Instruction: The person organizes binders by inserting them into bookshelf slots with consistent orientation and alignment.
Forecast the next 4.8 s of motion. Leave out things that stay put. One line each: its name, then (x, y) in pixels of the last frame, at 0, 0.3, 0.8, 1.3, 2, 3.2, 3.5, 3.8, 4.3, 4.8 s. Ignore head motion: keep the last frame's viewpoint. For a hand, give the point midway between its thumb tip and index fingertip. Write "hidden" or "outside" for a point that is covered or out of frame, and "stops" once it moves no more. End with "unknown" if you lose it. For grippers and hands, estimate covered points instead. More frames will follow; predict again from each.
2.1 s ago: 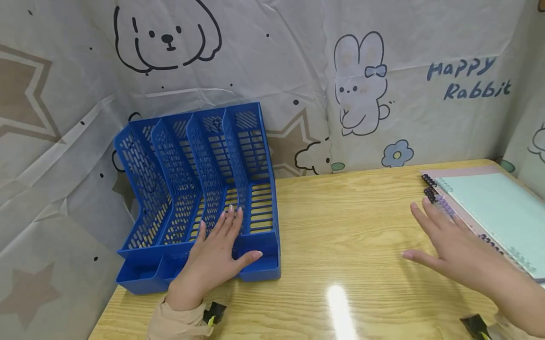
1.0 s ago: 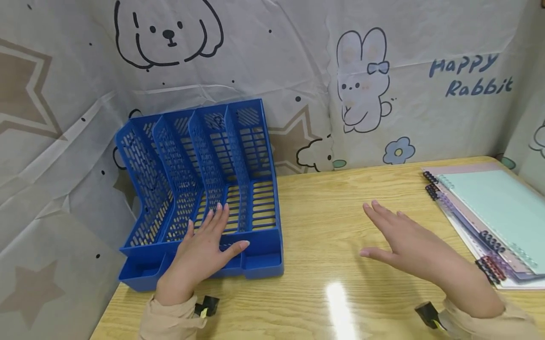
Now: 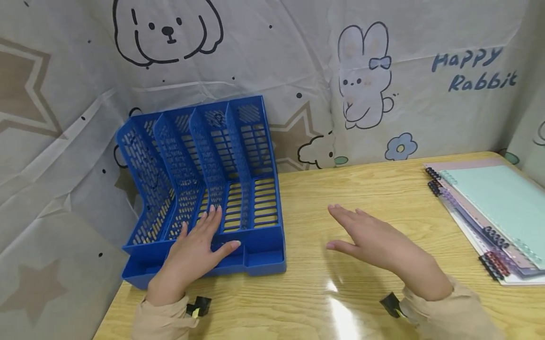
blue plastic file rack: (209, 188) (209, 188) (209, 188) (209, 188) (209, 188) (211, 185) (214, 183) (219, 183) (226, 181) (233, 180)
left hand: (226, 222) (213, 218) (178, 223) (147, 225) (129, 235) (134, 244) (139, 239) (143, 240) (154, 234) (161, 234)
right hand: (319, 223) (314, 225) (299, 228) (288, 229) (282, 226) (282, 220) (284, 221) (288, 220) (300, 217) (306, 218)

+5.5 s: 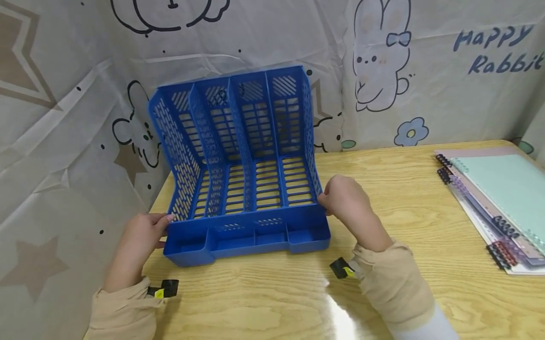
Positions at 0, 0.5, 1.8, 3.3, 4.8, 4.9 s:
blue plastic file rack: (244, 162) (250, 164) (265, 161) (279, 161) (296, 161) (295, 161)
left hand: (172, 215) (177, 217) (191, 214) (203, 214) (219, 214) (218, 213)
right hand: (321, 203) (326, 205) (343, 204) (357, 204) (377, 209) (376, 209)

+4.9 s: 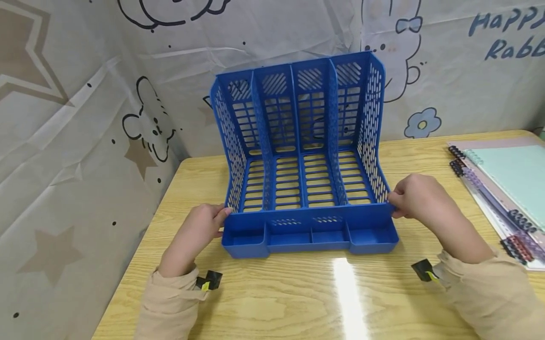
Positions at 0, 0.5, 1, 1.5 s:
blue plastic file rack: (301, 155) (310, 155) (316, 155) (314, 156)
left hand: (226, 207) (234, 207) (242, 207) (242, 208)
right hand: (385, 203) (396, 203) (405, 203) (403, 203)

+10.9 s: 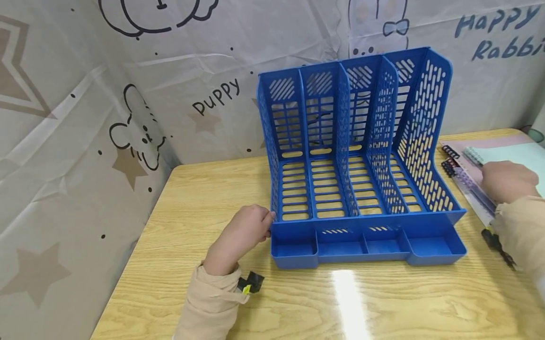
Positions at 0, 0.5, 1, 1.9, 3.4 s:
mint green spiral binder: hidden hidden (540, 164) (527, 133) (489, 148)

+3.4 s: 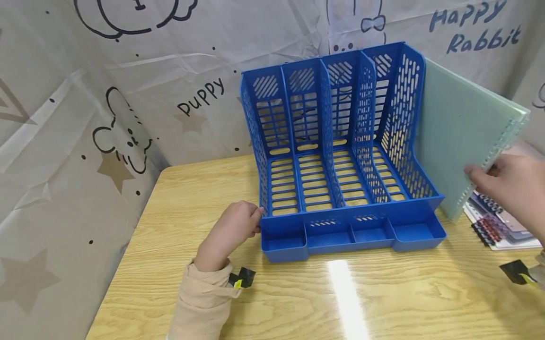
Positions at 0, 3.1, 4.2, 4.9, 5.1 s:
mint green spiral binder: (462, 137) (316, 126) (270, 120) (273, 135) (274, 138)
right hand: (457, 161) (332, 169) (286, 146) (288, 170) (287, 174)

